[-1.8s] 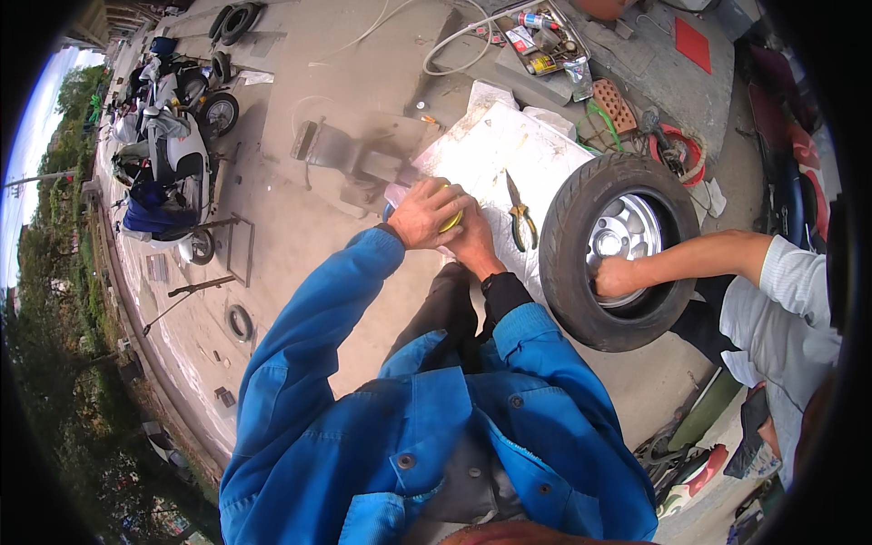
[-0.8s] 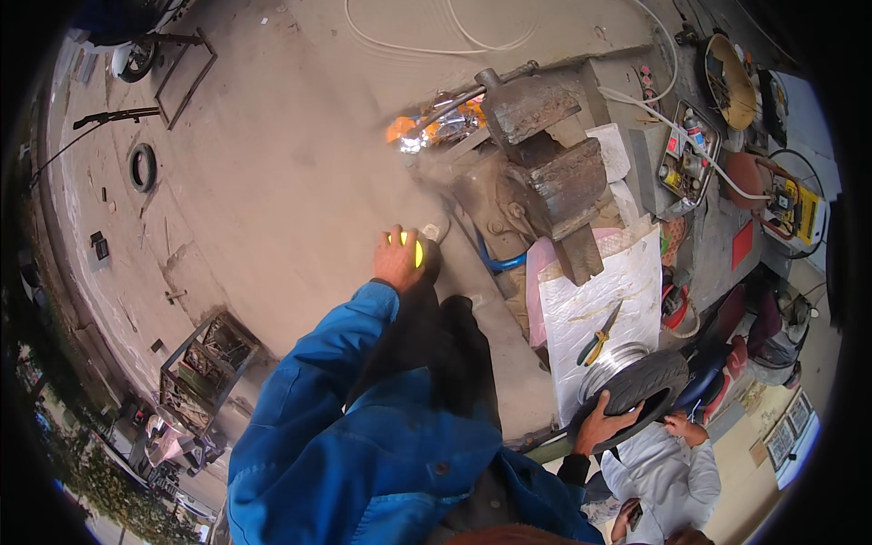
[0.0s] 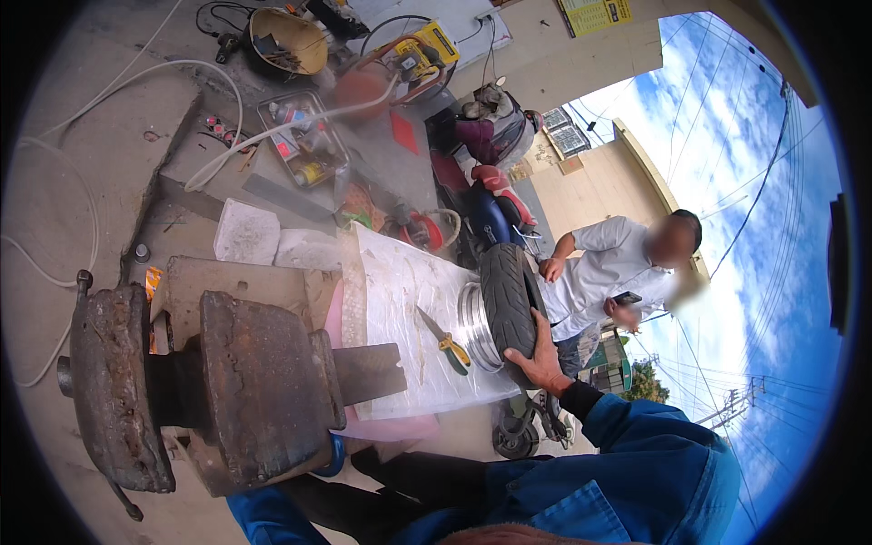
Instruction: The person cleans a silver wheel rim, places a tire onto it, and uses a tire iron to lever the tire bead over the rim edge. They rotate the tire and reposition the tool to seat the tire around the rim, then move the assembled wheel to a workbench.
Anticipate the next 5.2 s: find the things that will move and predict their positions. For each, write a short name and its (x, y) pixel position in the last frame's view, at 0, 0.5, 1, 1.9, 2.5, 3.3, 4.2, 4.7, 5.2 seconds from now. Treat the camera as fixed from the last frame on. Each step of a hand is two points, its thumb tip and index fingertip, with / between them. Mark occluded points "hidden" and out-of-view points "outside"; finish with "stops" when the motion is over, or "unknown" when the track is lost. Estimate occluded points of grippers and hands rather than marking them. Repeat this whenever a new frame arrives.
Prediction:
black tire on silver wheel rim: (504, 316) (510, 314) (522, 310) (488, 323) (477, 320) hidden hidden hidden hidden
left hand: (223, 429)/(213, 421) (282, 481)/(270, 473) (479, 350)/(436, 335) (468, 299)/(452, 247) (476, 279)/(455, 246) (627, 532)/(610, 532) unknown
right hand: (506, 351)/(533, 308) (503, 364)/(525, 311) (502, 365)/(509, 311) (513, 330)/(524, 310) (502, 323)/(515, 303) (514, 532)/(495, 542) unknown

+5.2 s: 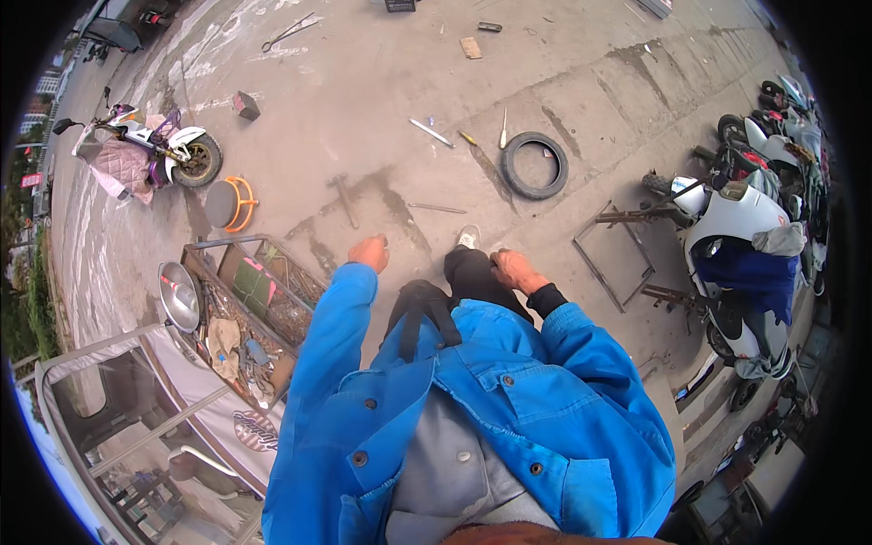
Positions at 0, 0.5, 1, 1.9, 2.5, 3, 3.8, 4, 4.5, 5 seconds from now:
shiny silver tire iron: (432, 132) (432, 132) (430, 136) (479, 213) (512, 458) outside outside outside stops
dark steel tire iron: (437, 208) (437, 208) (435, 214) (455, 203) (513, 446) (454, 541) outside outside outside outside
left hand: (381, 249)/(380, 242) (380, 148)/(378, 148) (423, 145)/(428, 139) (478, 197)/(471, 213) (501, 468)/(497, 461) outside outside outside outside outside
right hand: (492, 269)/(493, 264) (470, 222)/(470, 226) (442, 222)/(444, 231) (434, 214)/(442, 218) (467, 430)/(484, 440) (445, 530)/(449, 528) outside outside outside outside

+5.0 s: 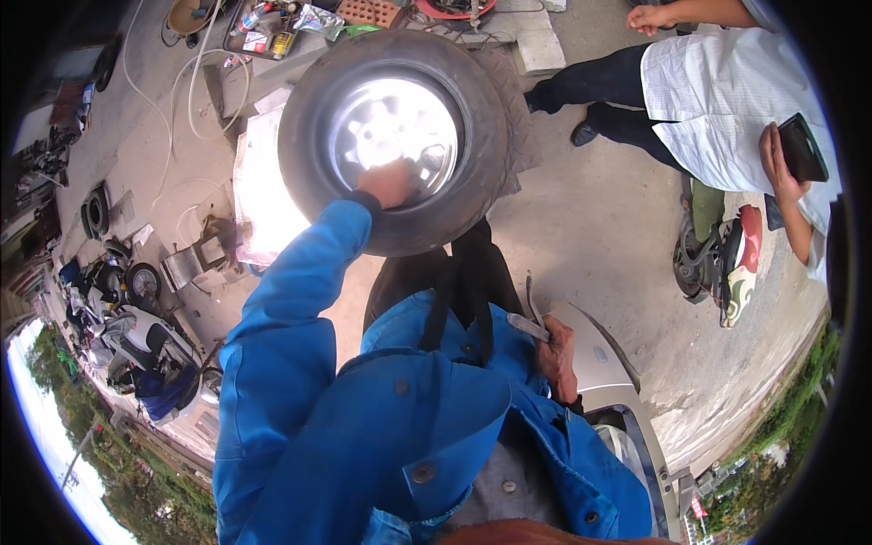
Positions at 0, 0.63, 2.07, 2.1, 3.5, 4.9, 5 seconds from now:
black tire on silver wheel rim: (392, 142) (387, 145) (408, 155) (412, 157) (458, 8) hidden hidden
shiny silver tire iron: (533, 330) (537, 307) hidden hidden outside hidden hidden
dark steel tire iron: (534, 308) (538, 285) (514, 128) (518, 130) outside hidden hidden
left hand: (417, 184)/(406, 180) (418, 181)/(403, 178) (419, 174)/(374, 127) (424, 177)/(377, 129) (479, 47)/(403, 40) outside outside
right hand: (537, 330)/(537, 330) (538, 307)/(538, 309) (485, 171)/(502, 150) (491, 176)/(508, 152) outside unknown

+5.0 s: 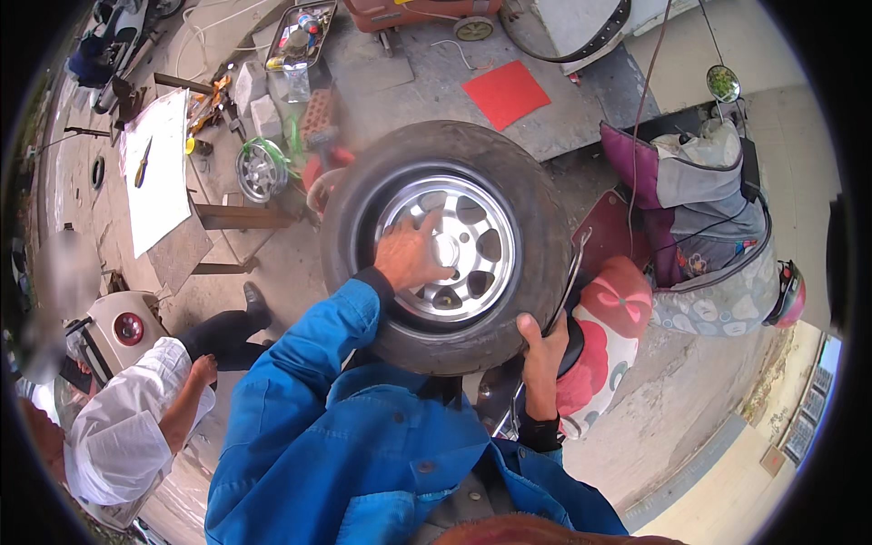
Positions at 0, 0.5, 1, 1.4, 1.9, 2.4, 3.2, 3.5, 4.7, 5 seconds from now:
black tire on silver wheel rim: (446, 248) (479, 144) stops
shiny silver tire iron: (568, 283) (547, 159) (534, 145) (540, 155) (563, 145) (555, 211) hidden hidden (565, 252) (579, 200)
dark steel tire iron: (572, 279) (549, 157) (534, 142) (540, 151) (562, 141) (553, 206) hidden hidden (570, 248) (585, 200)
left hand: (449, 273)/(439, 211) (485, 181)/(465, 146) (461, 178)/(446, 152) (506, 298)/(483, 317) (464, 309)/(451, 323) (265, 318)/(270, 318) (191, 281)/(184, 279) (190, 274)/(183, 269) (341, 279)/(342, 275) (479, 275)/(471, 269)
right hand: (523, 318)/(543, 297) (525, 167)/(534, 170) (520, 156)/(523, 156) (523, 160)/(526, 158) (557, 153)/(559, 159) (555, 227)/(559, 227) (514, 304)/(527, 309) (506, 309)/(520, 314) (565, 270)/(568, 274) (579, 217)/(578, 225)

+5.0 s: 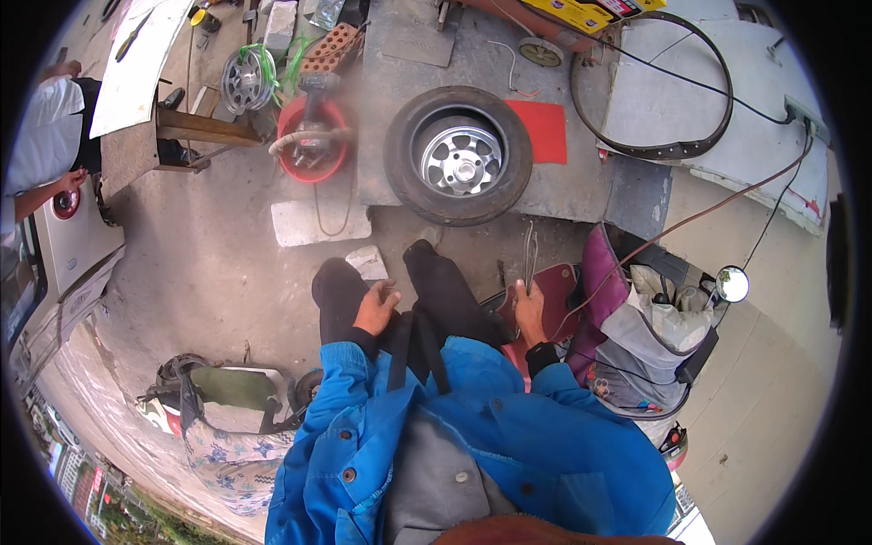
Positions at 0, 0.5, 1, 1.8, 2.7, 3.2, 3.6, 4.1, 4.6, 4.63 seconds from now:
black tire on silver wheel rim: (458, 157) (458, 157) (455, 164) (460, 168) (460, 167) (456, 172) (455, 174) (466, 162) (462, 170) (462, 170)
shiny silver tire iron: (527, 266) (544, 170) (549, 149) (544, 169) (544, 163) (553, 157) (540, 138) (544, 126) stops
dark steel tire iron: (533, 268) (550, 173) (552, 153) (546, 172) (543, 163) (556, 152) (555, 140) (536, 147) stops
left hand: (396, 295)/(392, 282) (388, 194)/(355, 183) (393, 150)/(375, 156) (398, 157)/(371, 158) (394, 154)/(365, 156) (401, 155)/(369, 160) (398, 160)/(364, 164) (407, 157)/(386, 162) (397, 170)/(390, 169) (398, 171)/(391, 170)
right hand: (517, 282)/(513, 286) (533, 184)/(529, 193) (539, 163)/(540, 170) (534, 174)/(533, 182) (535, 169)/(532, 178) (546, 159)/(545, 165) (548, 150)/(551, 155) (522, 161)/(537, 157) stops

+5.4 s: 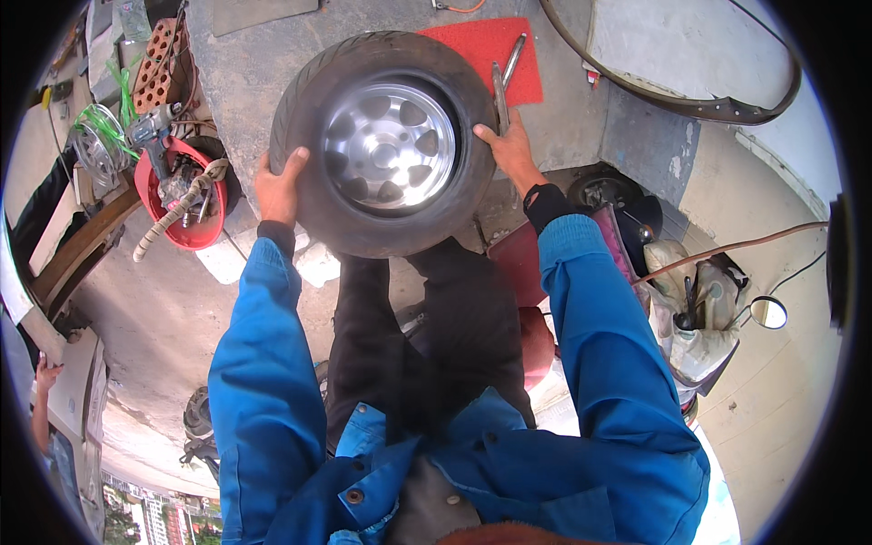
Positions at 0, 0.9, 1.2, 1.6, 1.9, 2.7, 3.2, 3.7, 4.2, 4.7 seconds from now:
dark steel tire iron: (500, 101) (453, 123) (387, 161) (379, 191) (395, 198) (374, 228) (386, 207) (373, 220) (359, 244) (359, 234)
left hand: (302, 149)/(281, 146) (314, 156)/(294, 148) (311, 158)/(290, 150) (310, 153)/(275, 151) (312, 146)/(277, 154) (302, 155)/(274, 159) (309, 149)/(273, 139) (302, 142)/(271, 124) stops
right hand: (477, 126)/(498, 108) (427, 129)/(439, 121) (389, 167)/(401, 157) (400, 200)/(400, 198) (413, 204)/(423, 210) (374, 238)/(384, 240) (398, 216)/(405, 223) (382, 229)/(397, 231) (357, 260)/(366, 266) (360, 245)/(366, 260)

